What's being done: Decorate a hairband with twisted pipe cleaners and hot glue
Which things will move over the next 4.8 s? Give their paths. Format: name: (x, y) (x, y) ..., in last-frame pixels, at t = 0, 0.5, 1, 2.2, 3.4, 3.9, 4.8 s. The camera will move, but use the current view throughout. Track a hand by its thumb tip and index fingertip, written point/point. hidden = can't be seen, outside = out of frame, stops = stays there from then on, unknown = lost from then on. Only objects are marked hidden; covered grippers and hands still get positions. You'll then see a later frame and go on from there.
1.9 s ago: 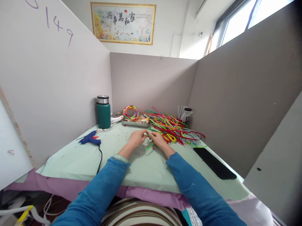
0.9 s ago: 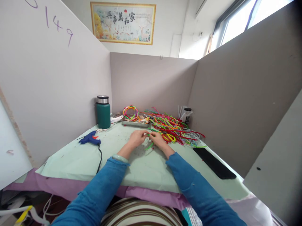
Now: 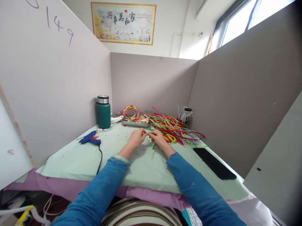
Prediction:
green pipe cleaner: (151, 139) (150, 140) (150, 142) (150, 142) (150, 144) stops

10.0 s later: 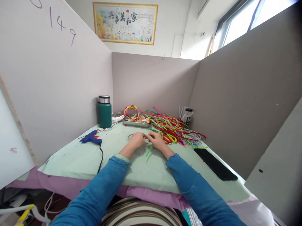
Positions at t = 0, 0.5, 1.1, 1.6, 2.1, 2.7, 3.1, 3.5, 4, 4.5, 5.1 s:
green pipe cleaner: (151, 146) (151, 142) (151, 140) (151, 140) (151, 144) (152, 144) (152, 145) (152, 145) (152, 144) (153, 143) (151, 141)
left hand: (145, 137)/(145, 139) (149, 138)/(147, 141) (148, 135)/(150, 133) (148, 135)/(149, 134) (145, 134)/(145, 134) (146, 136)/(146, 137) (145, 137)/(146, 137) (145, 136)/(146, 137) (147, 136)/(147, 136) (146, 137)/(147, 139) (144, 133)/(144, 135)

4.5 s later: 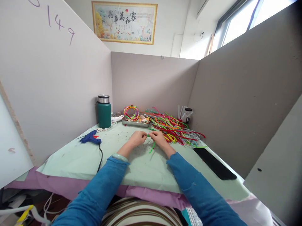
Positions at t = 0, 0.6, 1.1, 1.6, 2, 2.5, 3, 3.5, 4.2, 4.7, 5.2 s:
left hand: (146, 136)/(147, 139) (143, 133)/(144, 135) (143, 134)/(144, 134) (143, 137)/(145, 138) (144, 138)/(145, 139) (145, 140)/(145, 140) (144, 141)/(145, 141) (144, 142)/(144, 141) (143, 143)/(144, 143) (144, 139)/(145, 139) (145, 138)/(145, 138)
right hand: (149, 134)/(151, 138) (147, 137)/(148, 140) (146, 138)/(147, 141) (145, 138)/(148, 142) (146, 138)/(149, 142) (147, 138)/(149, 141) (146, 139)/(148, 142) (146, 140)/(148, 143) (146, 141)/(147, 144) (146, 138)/(147, 141) (147, 138)/(148, 140)

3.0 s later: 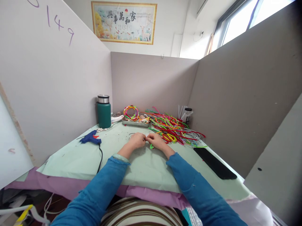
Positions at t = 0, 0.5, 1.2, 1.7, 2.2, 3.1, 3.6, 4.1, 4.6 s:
green pipe cleaner: (151, 146) (150, 146) (149, 147) (150, 145) (150, 145) (150, 146) (150, 145) (151, 140) (154, 136)
left hand: (144, 140)/(145, 141) (144, 141)/(145, 141) (143, 143)/(144, 143) (144, 139)/(145, 139) (145, 138)/(145, 138) (145, 138)/(146, 138) (145, 139)/(146, 139) (146, 136)/(146, 138) (147, 135)/(148, 136)
right hand: (146, 139)/(148, 142) (146, 140)/(148, 143) (146, 141)/(147, 144) (146, 138)/(147, 141) (147, 138)/(148, 140) (147, 137)/(147, 139) (147, 137)/(147, 139) (149, 135)/(149, 137) (149, 132)/(151, 136)

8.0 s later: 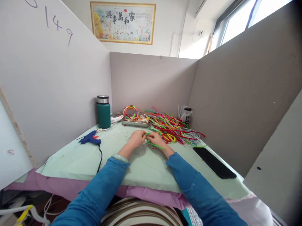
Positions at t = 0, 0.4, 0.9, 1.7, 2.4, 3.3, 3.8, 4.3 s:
green pipe cleaner: (151, 142) (150, 142) (149, 141) (147, 136) stops

